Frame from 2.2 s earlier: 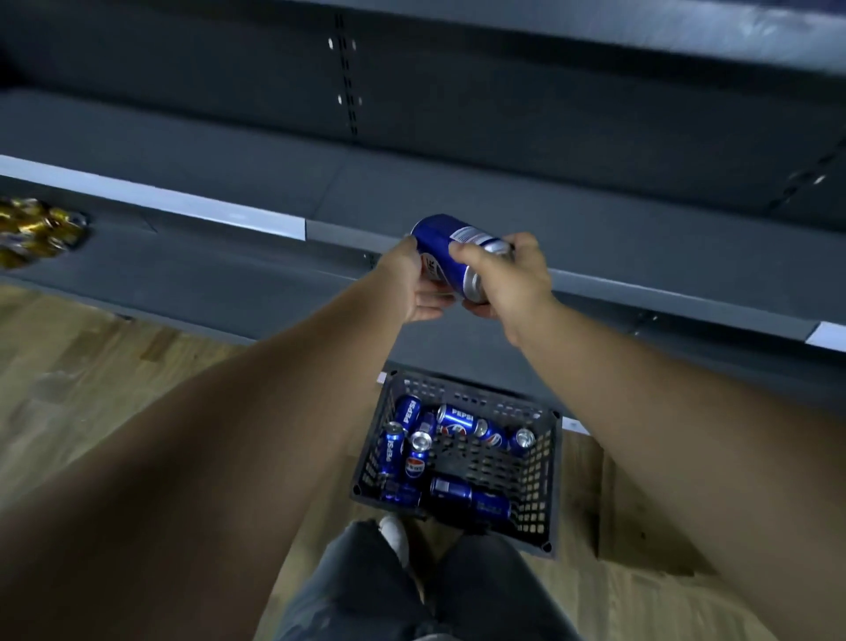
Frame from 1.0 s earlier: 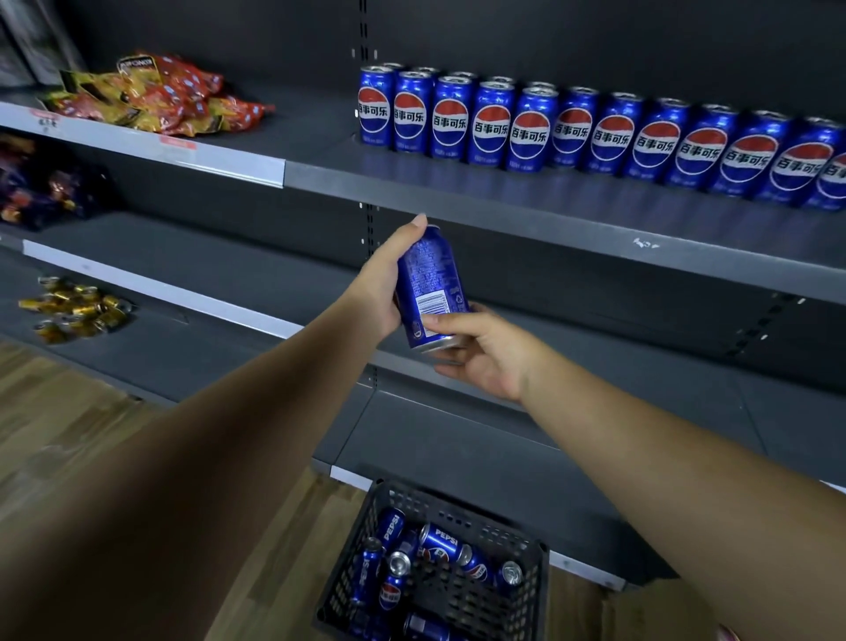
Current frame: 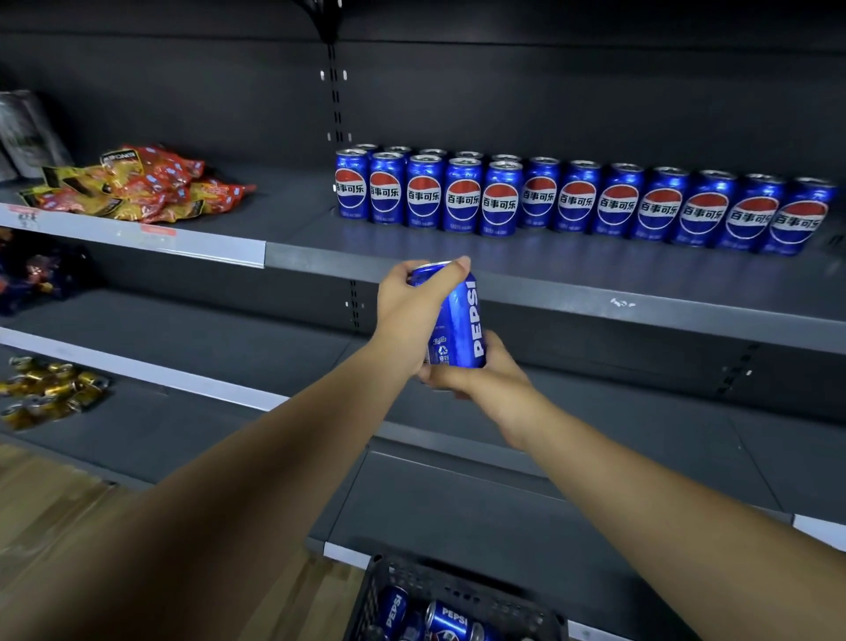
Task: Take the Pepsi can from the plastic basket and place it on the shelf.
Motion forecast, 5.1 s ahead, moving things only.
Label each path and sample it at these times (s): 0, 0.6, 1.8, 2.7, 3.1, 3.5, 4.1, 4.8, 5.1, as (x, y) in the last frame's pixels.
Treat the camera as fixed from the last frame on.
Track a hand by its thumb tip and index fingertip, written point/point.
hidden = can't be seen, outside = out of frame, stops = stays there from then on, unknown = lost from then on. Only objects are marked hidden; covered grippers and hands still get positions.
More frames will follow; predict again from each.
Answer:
blue Pepsi can: (451, 317) (449, 312) (449, 318) (549, 233) (552, 233) (551, 224) (546, 207) stops
left hand: (469, 260)/(445, 269) (469, 249)/(445, 246) (457, 247)/(438, 247) (479, 250)/(492, 258) (487, 234)/(492, 247) (500, 247)/(499, 257) (497, 237)/(496, 245) (494, 228)/(498, 236) (495, 229)/(495, 233)
right hand: (412, 373)/(440, 338) (421, 360)/(423, 323) (431, 369)/(424, 328) (524, 270)/(539, 240) (530, 263)/(541, 240) (524, 252)/(541, 232) (529, 233)/(558, 225) (532, 237)/(556, 231) (529, 237)/(560, 224)

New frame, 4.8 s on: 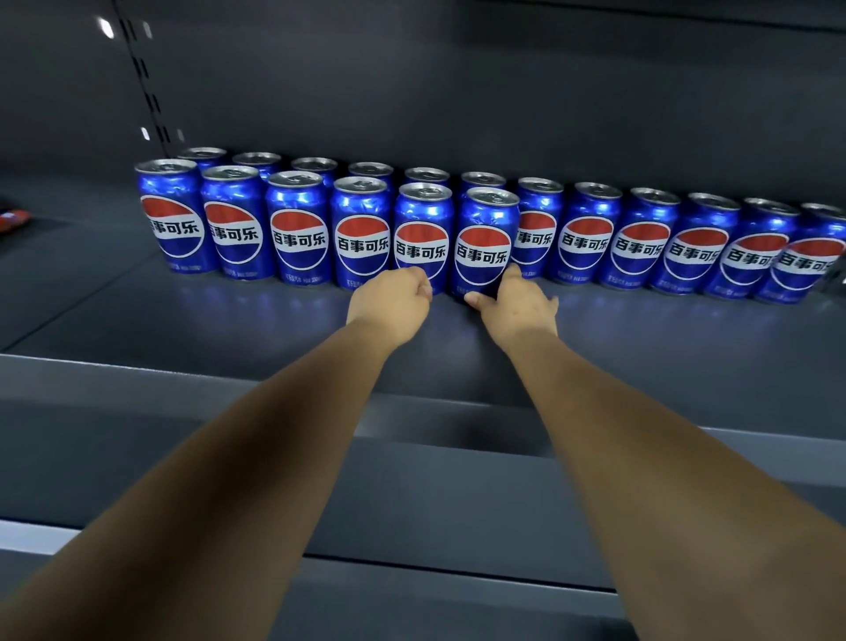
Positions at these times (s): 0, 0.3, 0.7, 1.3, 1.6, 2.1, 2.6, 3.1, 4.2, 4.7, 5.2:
left hand: (416, 283)/(423, 291) (416, 286)/(417, 288) (407, 288)/(390, 274) (380, 431)/(358, 376) (350, 540)/(342, 459) outside/(365, 576) outside outside outside outside outside
right hand: (472, 291)/(504, 278) (468, 292)/(509, 266) (472, 297)/(520, 248) (443, 461)/(455, 386) (401, 559)/(420, 460) outside/(409, 598) outside outside outside outside outside

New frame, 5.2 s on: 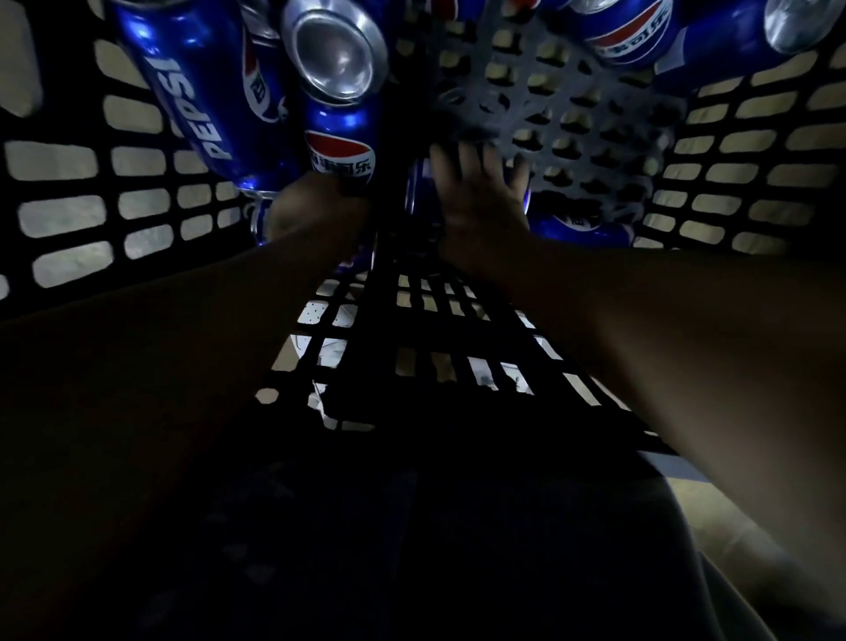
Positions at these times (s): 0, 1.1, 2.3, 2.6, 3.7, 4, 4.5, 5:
blue Pepsi can: (465, 193) (556, 143) hidden hidden hidden hidden hidden hidden
left hand: (375, 205)/(367, 217) (360, 295)/(363, 289) unknown
right hand: (427, 231)/(438, 139) (488, 216)/outside unknown

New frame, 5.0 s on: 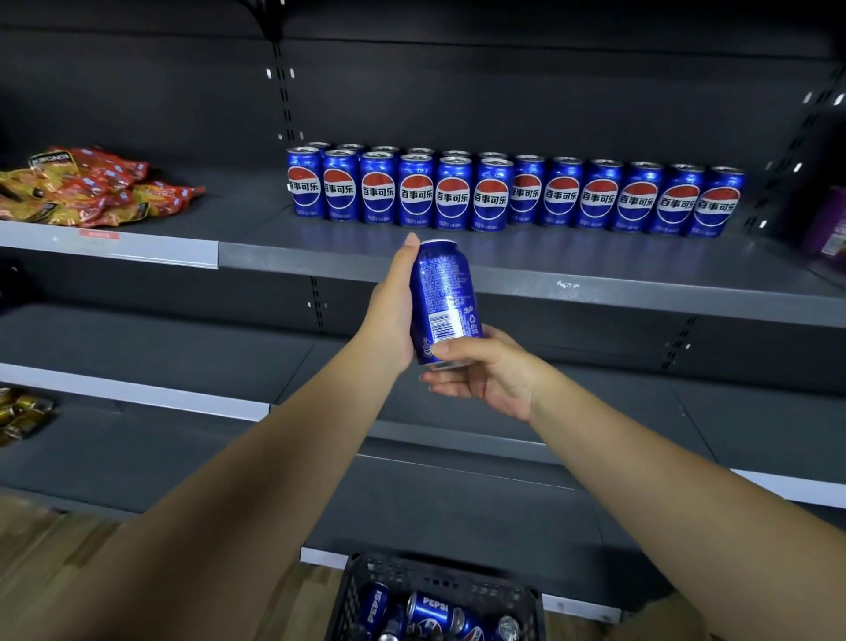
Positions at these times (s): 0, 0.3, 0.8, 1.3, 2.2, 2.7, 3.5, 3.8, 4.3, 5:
blue Pepsi can: (444, 303) (439, 290) (424, 305) (408, 335) (410, 324) (432, 300) (432, 298) (489, 275) (552, 200) (530, 214)
left hand: (425, 235)/(452, 268) (419, 223)/(442, 252) (392, 233)/(424, 273) (383, 263)/(430, 299) (377, 263)/(403, 294) (404, 224)/(416, 247) (420, 213)/(441, 238) (433, 209)/(452, 247) (497, 210)/(500, 227) (488, 232)/(497, 237)
right hand: (433, 359)/(422, 337) (406, 357)/(418, 321) (394, 369)/(419, 330) (409, 396)/(411, 348) (391, 385)/(436, 321) (390, 366)/(427, 317) (397, 356)/(421, 324) (445, 320)/(477, 300) (513, 239)/(551, 223) (505, 250)/(532, 237)

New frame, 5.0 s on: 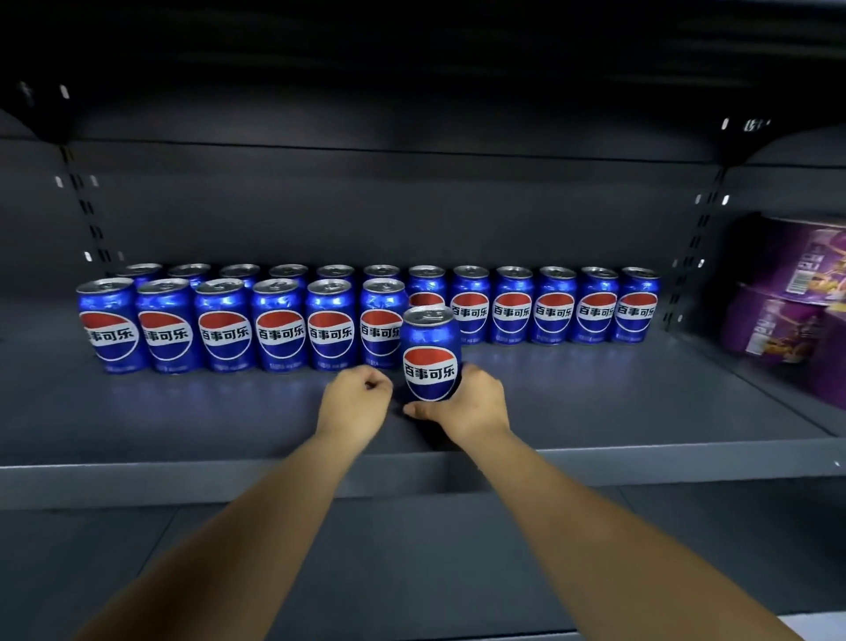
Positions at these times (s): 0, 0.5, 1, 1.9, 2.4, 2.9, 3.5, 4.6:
blue Pepsi can: (431, 354) (433, 331) (434, 325) (434, 325) (434, 325) (434, 325) hidden hidden
left hand: (379, 383)/(393, 388) (378, 361)/(384, 374) (382, 365)/(387, 369) (368, 413)/(383, 422) (335, 493)/(338, 488) (270, 636)/(270, 630) outside outside
right hand: (405, 409)/(439, 378) (409, 365)/(452, 348) (420, 364)/(450, 359) (438, 407)/(440, 350) (382, 515)/(381, 480) outside/(345, 629) outside outside

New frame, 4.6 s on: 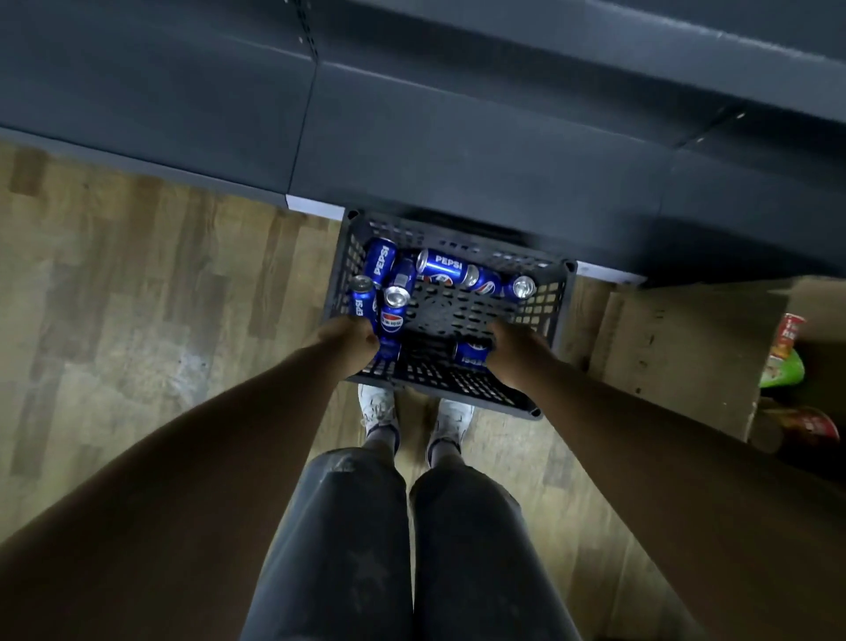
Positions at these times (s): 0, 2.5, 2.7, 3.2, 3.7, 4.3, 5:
blue Pepsi can: (473, 352) hidden hidden hidden (510, 322) (763, 120) hidden

